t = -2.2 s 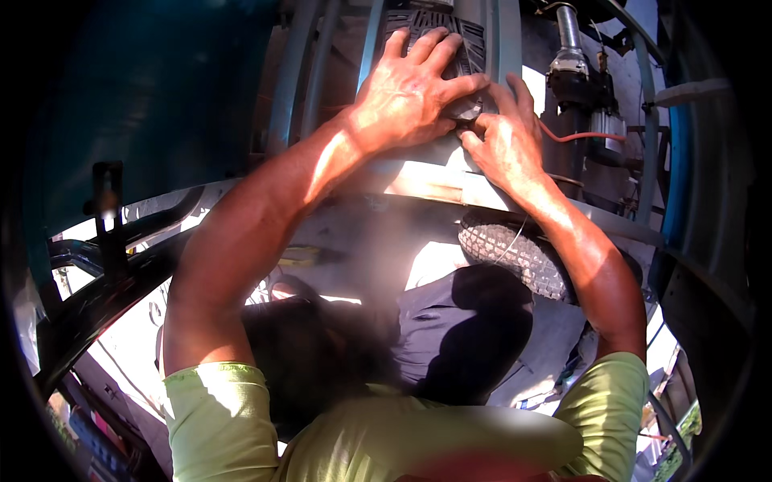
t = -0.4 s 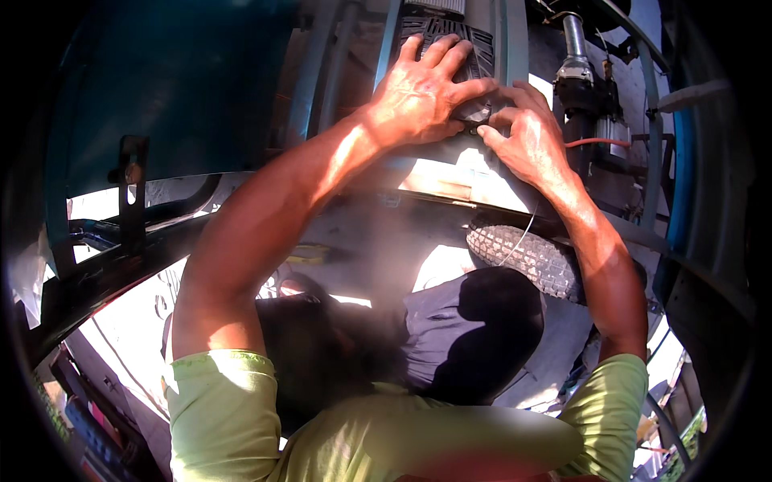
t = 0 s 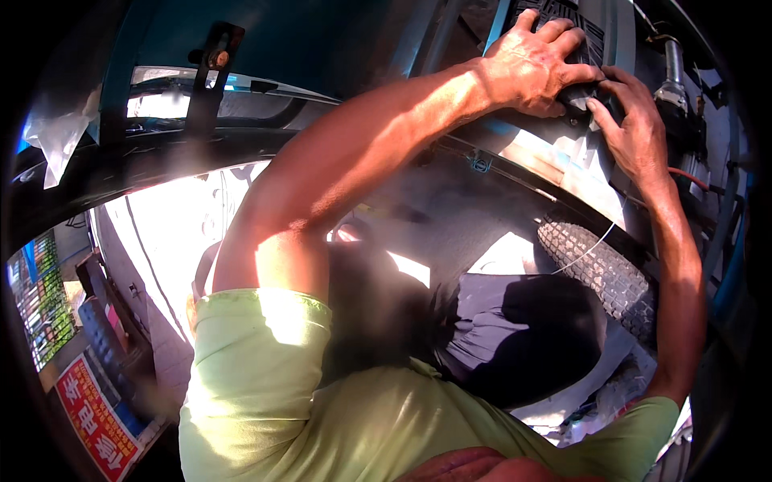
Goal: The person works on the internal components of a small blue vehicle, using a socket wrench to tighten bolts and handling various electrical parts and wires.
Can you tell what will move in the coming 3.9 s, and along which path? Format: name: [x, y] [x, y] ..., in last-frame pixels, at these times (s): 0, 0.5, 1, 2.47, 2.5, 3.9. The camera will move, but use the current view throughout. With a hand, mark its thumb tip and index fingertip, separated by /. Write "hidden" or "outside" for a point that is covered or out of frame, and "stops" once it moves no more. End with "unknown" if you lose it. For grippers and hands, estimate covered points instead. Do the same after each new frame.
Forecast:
silver T-handle socket wrench: hidden hidden hidden [218, 259] [221, 259] [607, 72]
left hand: [566, 107]/[598, 71] [537, 109]/[569, 70] [291, 231]/[294, 225] [212, 257]/[212, 255] [205, 262]/[204, 259] [582, 34]/[584, 9]
right hand: [597, 101]/[605, 80] [597, 92]/[598, 66] [604, 88]/[603, 64] [551, 77]/[559, 28] [548, 76]/[561, 31] [548, 74]/[567, 40]

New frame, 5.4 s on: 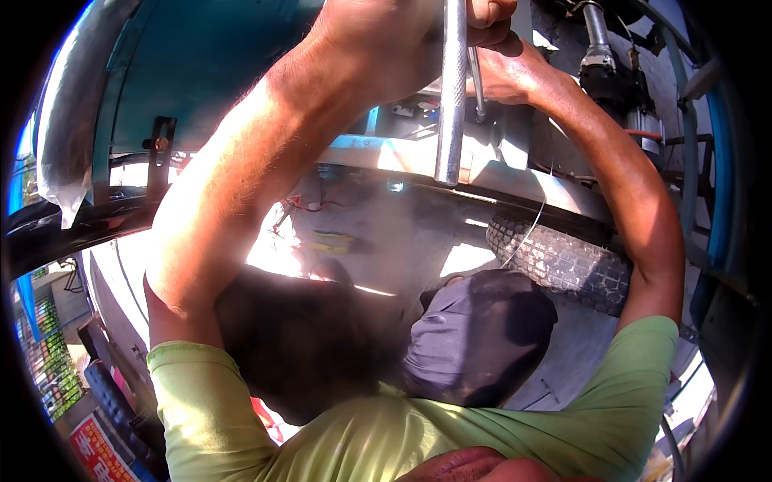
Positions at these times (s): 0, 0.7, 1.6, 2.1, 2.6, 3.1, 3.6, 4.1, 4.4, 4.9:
silver T-handle socket wrench: [464, 54] [207, 246] [263, 306] hidden hidden hidden hidden hidden hidden [247, 297]
left hand: outside [238, 99]/[273, 214] [293, 305]/[286, 303] [398, 134]/[412, 115] [433, 70]/[447, 46] [427, 61]/[442, 44] [438, 66]/[447, 43] [435, 68]/[445, 47] [450, 78]/[455, 54] [468, 79]/[468, 55]
right hand: [459, 87]/[465, 57] [472, 79]/[458, 31] [491, 67]/[467, 28] [462, 77]/[454, 28] [457, 86]/[461, 47] [603, 352]/[620, 337] [474, 360]/[482, 342] [503, 357]/[512, 341] [480, 344]/[485, 314] [497, 132]/[505, 78]

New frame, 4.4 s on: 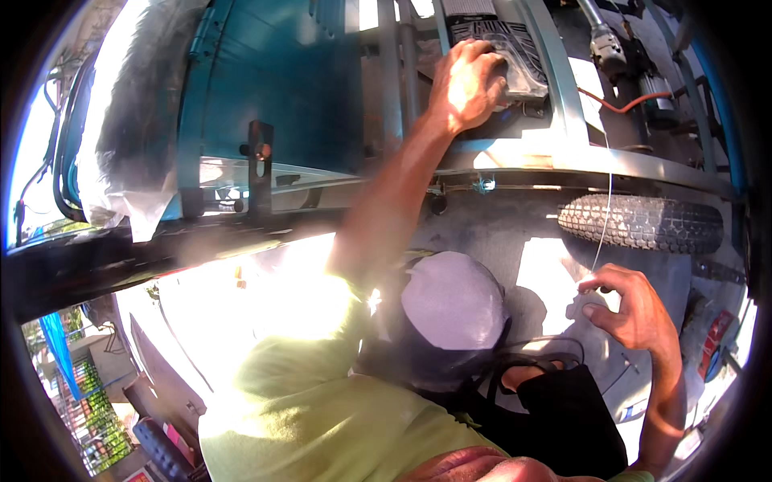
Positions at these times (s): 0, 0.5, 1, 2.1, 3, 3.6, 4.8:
left hand: [500, 82]/[498, 59] [513, 80]/[508, 58] [447, 205]/[446, 188] [380, 356]/[352, 351] [367, 349]/[348, 344] [494, 393]/[462, 407] [492, 390]/[456, 399]
right hand: [591, 312]/[587, 285] [555, 122]/[550, 73] [539, 101]/[535, 64] [533, 97]/[519, 61] [521, 91]/[512, 52] [514, 75]/[507, 40] [497, 80]/[490, 43]

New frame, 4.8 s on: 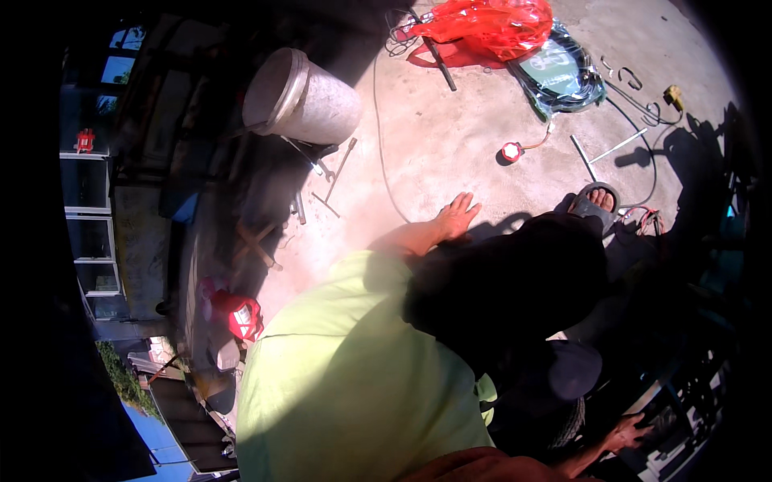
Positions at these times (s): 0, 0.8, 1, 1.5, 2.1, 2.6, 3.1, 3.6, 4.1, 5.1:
left hand: [469, 240]/[478, 204] [467, 222]/[473, 202] [461, 216]/[465, 197] [486, 189]/[487, 178] unknown
right hand: [647, 414]/[655, 428] [645, 414]/[652, 428] [640, 415]/[650, 428] [637, 414]/[648, 428] [638, 412]/[640, 432] [631, 416]/[636, 437] [630, 414]/[628, 433] [627, 409]/[630, 428] [645, 410]/[647, 434] [631, 413]/[635, 430]

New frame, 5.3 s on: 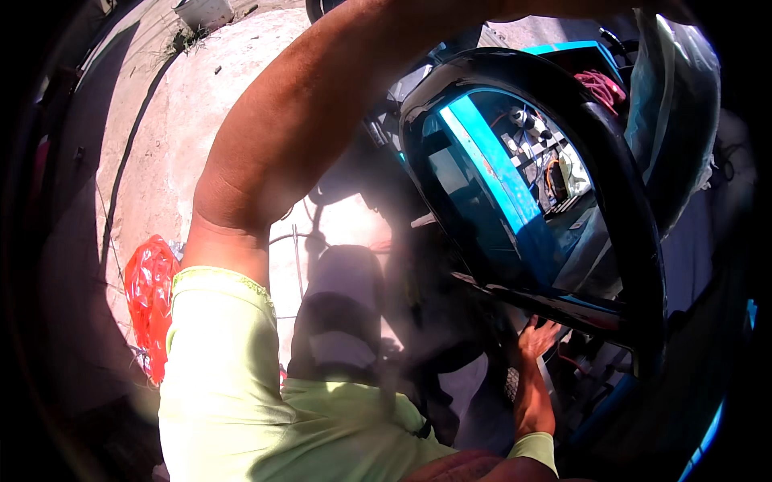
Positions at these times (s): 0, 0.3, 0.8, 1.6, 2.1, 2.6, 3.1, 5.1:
T-handle socket wrench with dark shaft: hidden hidden hidden [455, 72] [455, 72] [455, 72] [465, 69] [295, 217]
plastic-wrapped gray seat cushion: [669, 127] [578, 137] stops
left hand: outside/[604, 4] [459, 12]/[480, 21] [327, 207]/[326, 205] [338, 252]/[331, 240] [337, 253]/[331, 241] [358, 184]/[358, 177] [488, 87]/[485, 82] [296, 216]/[302, 196]
right hand: [534, 316]/[553, 308] [541, 315]/[561, 307] [549, 318]/[563, 307] [548, 314]/[559, 305] [682, 332]/[676, 297] [626, 322]/[642, 295] [624, 350]/[636, 320] unknown

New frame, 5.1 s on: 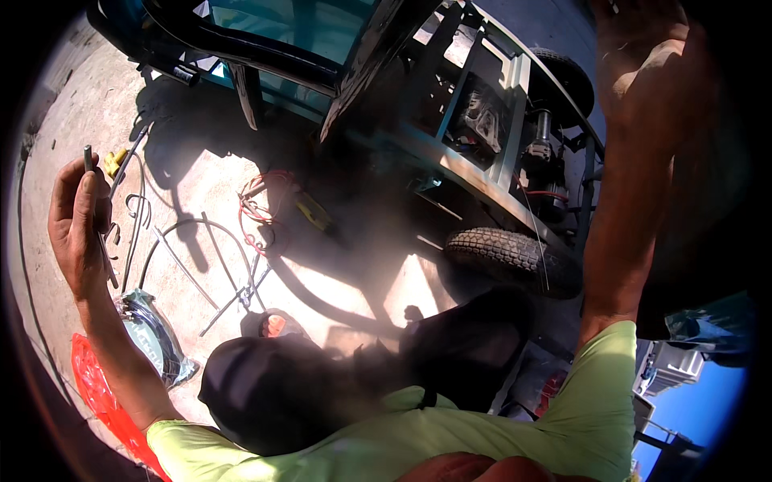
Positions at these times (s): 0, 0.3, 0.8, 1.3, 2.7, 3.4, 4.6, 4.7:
T-handle socket wrench with dark shaft: [111, 193] [266, 265] [530, 155] [543, 127] [529, 119] [535, 139] [525, 125] [524, 136]
left hand: [86, 176]/[91, 154] [255, 256]/[257, 234] [627, 172]/[622, 162] [582, 121]/[586, 118] [560, 105]/[555, 104] [574, 148]/[584, 141] [580, 140]/[573, 133] [581, 144]/[578, 140]

